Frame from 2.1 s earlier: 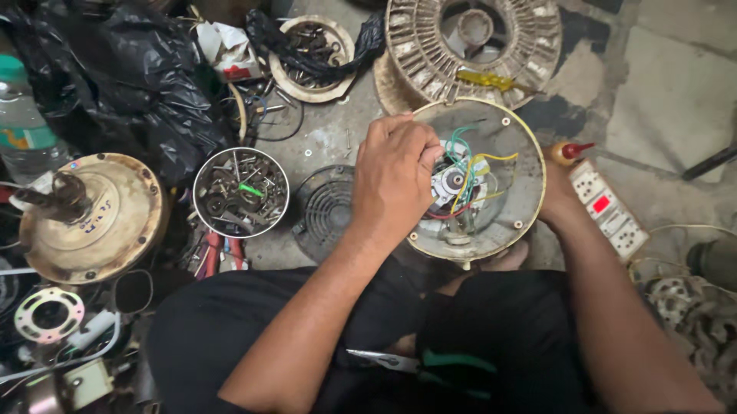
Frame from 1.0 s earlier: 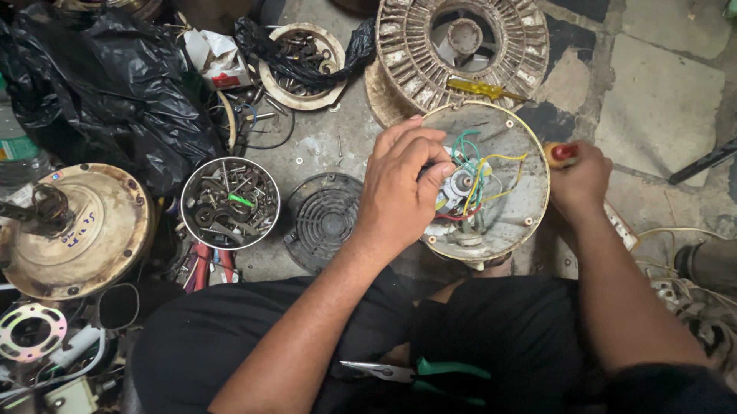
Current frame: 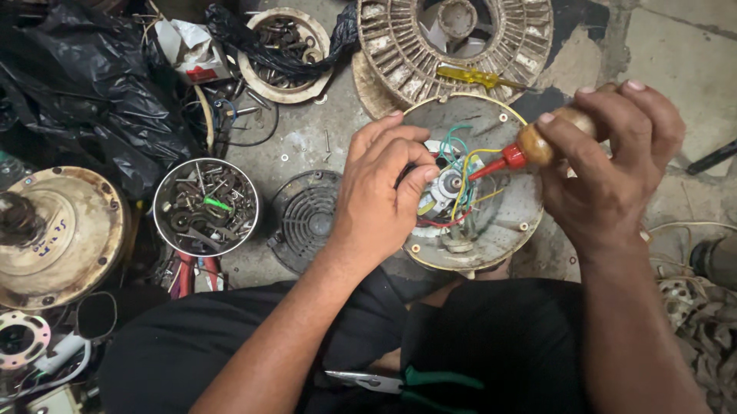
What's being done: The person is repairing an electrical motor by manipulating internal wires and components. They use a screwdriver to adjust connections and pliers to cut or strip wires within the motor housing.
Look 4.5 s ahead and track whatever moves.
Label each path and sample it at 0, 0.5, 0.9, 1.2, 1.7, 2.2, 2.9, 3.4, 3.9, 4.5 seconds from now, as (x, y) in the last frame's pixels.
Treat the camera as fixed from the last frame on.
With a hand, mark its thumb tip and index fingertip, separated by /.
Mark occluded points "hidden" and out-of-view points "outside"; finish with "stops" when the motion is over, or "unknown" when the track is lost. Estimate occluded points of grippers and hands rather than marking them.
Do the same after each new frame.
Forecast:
oil bottle with red nozzle: (550, 139) (544, 141) (543, 143) (543, 144) (547, 143) (625, 98) (552, 123) (542, 122) (531, 120) hidden
yellow screwdriver: (476, 78) (476, 78) (476, 78) (476, 78) (476, 78) (476, 78) (476, 78) (476, 78) (476, 78) (470, 62)
cream motor housing with wires: (468, 184) (465, 185) (464, 187) (464, 187) (464, 186) (472, 185) (491, 183) (497, 180) (489, 178) (481, 171)
left hand: (432, 172)/(425, 164) (431, 173)/(424, 164) (431, 174)/(425, 166) (431, 174)/(425, 167) (432, 175)/(425, 166) (453, 182)/(451, 171) (484, 170)/(475, 165) (490, 170)/(482, 166) (496, 180)/(485, 175) (482, 173)/(478, 168)
right hand: (540, 128)/(546, 125) (535, 132)/(536, 129) (536, 136)/(538, 130) (526, 136)/(538, 130) (534, 134)/(542, 125) (594, 106)/(635, 85) (530, 138)/(558, 116) (521, 137)/(545, 113) (517, 141)/(537, 109) (493, 83)/(493, 46)

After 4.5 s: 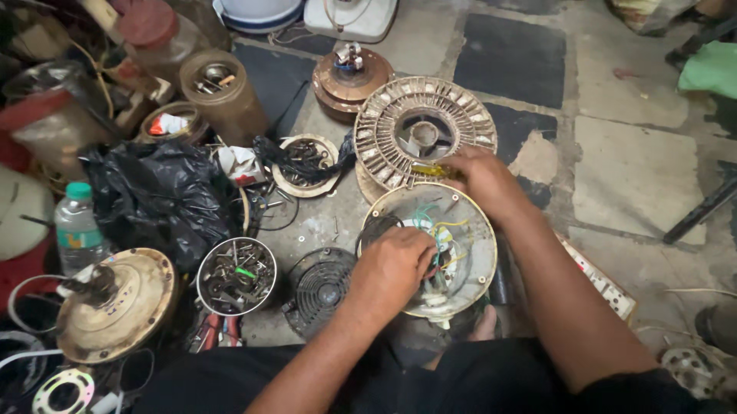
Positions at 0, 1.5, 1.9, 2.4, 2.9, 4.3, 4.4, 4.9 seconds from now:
yellow screwdriver: (433, 170) (475, 226) (471, 227) (466, 229) (456, 230) (475, 226) stops
cream motor housing with wires: (431, 251) (415, 235) (414, 236) (412, 238) (406, 234) (437, 240) stops
left hand: (432, 252)/(429, 248) (418, 244)/(417, 211) (418, 245)/(416, 212) (416, 246)/(414, 214) (413, 260)/(416, 226) (438, 247)/(441, 222) (436, 249)/(438, 226) (438, 249)/(432, 230)
right hand: (446, 185)/(441, 161) (451, 226)/(486, 184) (442, 225)/(474, 186) (438, 231)/(466, 190) (440, 238)/(453, 206) (468, 228)/(486, 194) (462, 227)/(479, 192) (458, 230)/(472, 197)

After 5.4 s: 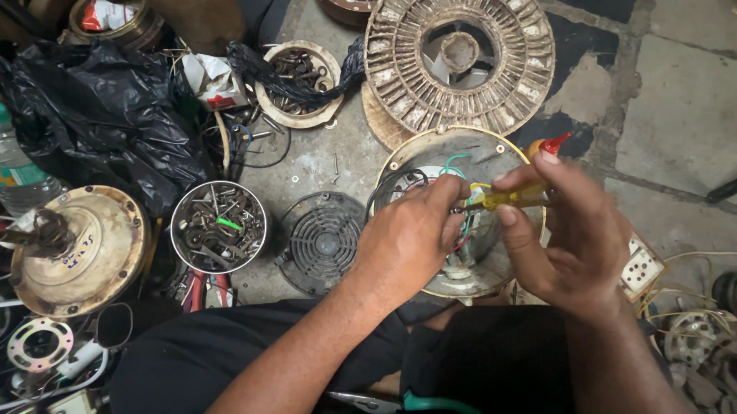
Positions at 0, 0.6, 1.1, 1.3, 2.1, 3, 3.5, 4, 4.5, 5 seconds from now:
yellow screwdriver: (507, 199) (503, 205) (500, 203) (500, 208) (504, 209) (534, 196) (512, 207) (505, 217) (495, 214) (497, 209)
left hand: (461, 221)/(458, 194) (458, 224)/(451, 197) (458, 222)/(454, 196) (457, 223)/(452, 199) (457, 227)/(454, 198) (446, 227)/(475, 194) (461, 225)/(464, 206) (456, 227)/(463, 211) (458, 224)/(463, 215) (462, 227)/(458, 217)
right hand: (506, 207)/(545, 157) (489, 207)/(532, 172) (492, 214)/(524, 173) (485, 213)/(523, 179) (496, 215)/(522, 186) (545, 193)/(588, 167) (501, 209)/(542, 179) (477, 221)/(524, 191) (479, 214)/(502, 184) (480, 216)/(501, 178)

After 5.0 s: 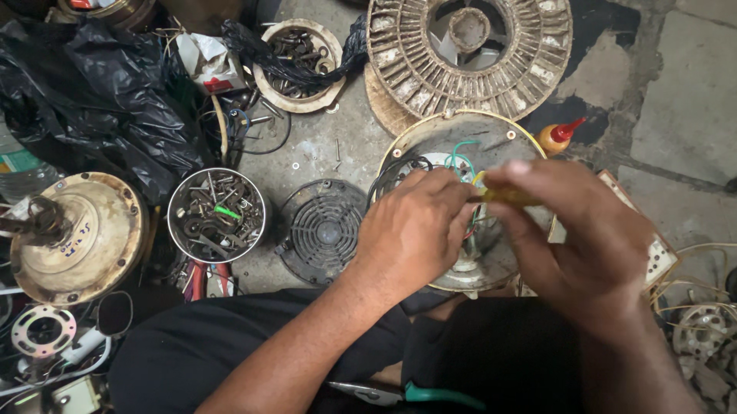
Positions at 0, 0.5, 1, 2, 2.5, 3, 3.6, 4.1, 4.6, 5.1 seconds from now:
yellow screwdriver: (507, 195) (514, 195) (517, 188) (518, 188) (503, 201) (502, 192) (505, 199) (492, 195) (618, 182) (614, 202)
left hand: (468, 214)/(464, 203) (471, 216)/(469, 200) (449, 212)/(471, 172) (448, 214)/(473, 188) (470, 214)/(470, 192) (466, 217)/(466, 186) (467, 222)/(462, 186) (448, 219)/(472, 172) (467, 212)/(454, 182) (456, 212)/(463, 195)
right hand: (487, 203)/(513, 162) (495, 200)/(525, 152) (509, 191)/(540, 144) (511, 195)/(550, 142) (491, 206)/(513, 170) (501, 213)/(513, 158) (513, 206)/(522, 168) (497, 197)/(514, 163) (675, 162)/(686, 124) (703, 136)/(632, 124)

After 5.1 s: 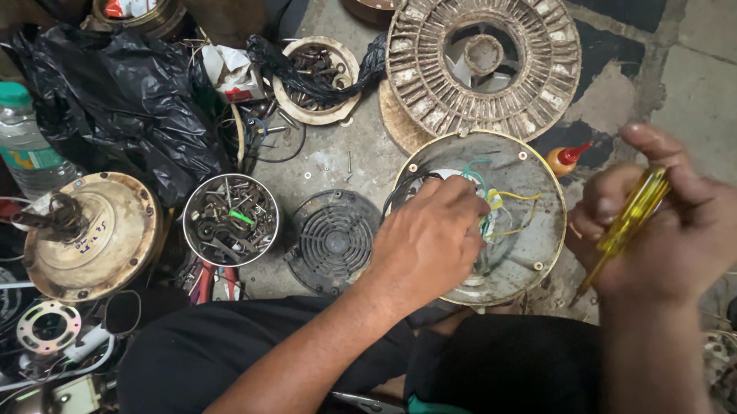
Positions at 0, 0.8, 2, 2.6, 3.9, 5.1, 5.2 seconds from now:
yellow screwdriver: (625, 224) (537, 208) (484, 218) (665, 192) (569, 199) (664, 184) (654, 175)
left hand: (471, 228)/(479, 212) (456, 227)/(481, 203) (456, 230)/(475, 179) (479, 227)/(476, 207) (466, 226)/(489, 180) (467, 222)/(485, 198) (465, 232)/(490, 203)
right hand: (713, 165)/(643, 151) (552, 204)/(590, 166) (505, 210)/(487, 190) (687, 144)/(666, 127) (544, 198)/(630, 158) (690, 143)/(725, 111) (667, 139)/(700, 109)

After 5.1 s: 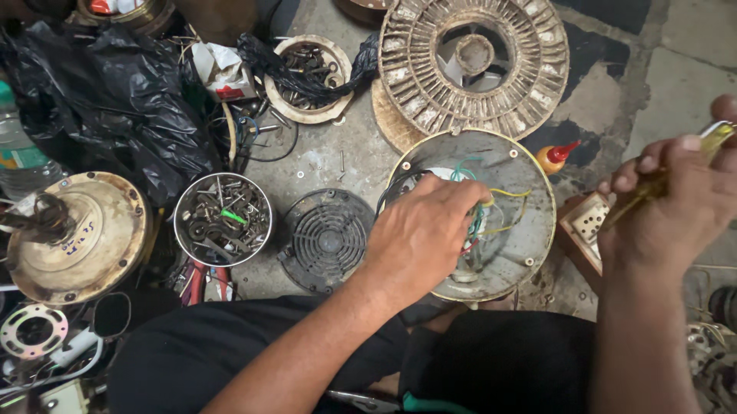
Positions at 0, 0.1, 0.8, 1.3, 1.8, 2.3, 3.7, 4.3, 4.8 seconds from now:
cream motor housing with wires: (470, 216) (470, 216) (401, 204) (392, 186) (397, 185) stops
left hand: (466, 219)/(484, 195) (463, 229)/(488, 200) (351, 154)/(352, 134) (337, 146)/(334, 128) (337, 146)/(334, 131) (340, 145)/(336, 132) (342, 145)/(338, 133) (342, 146)/(339, 132) (337, 146)/(331, 135)
right hand: (682, 144)/(715, 113) (660, 141)/(692, 111) (492, 170)/(480, 186) (445, 183)/(423, 197) (447, 192)/(425, 198) (454, 189)/(430, 193) (455, 194)/(434, 194) (463, 194)/(442, 192) (457, 194)/(441, 193)

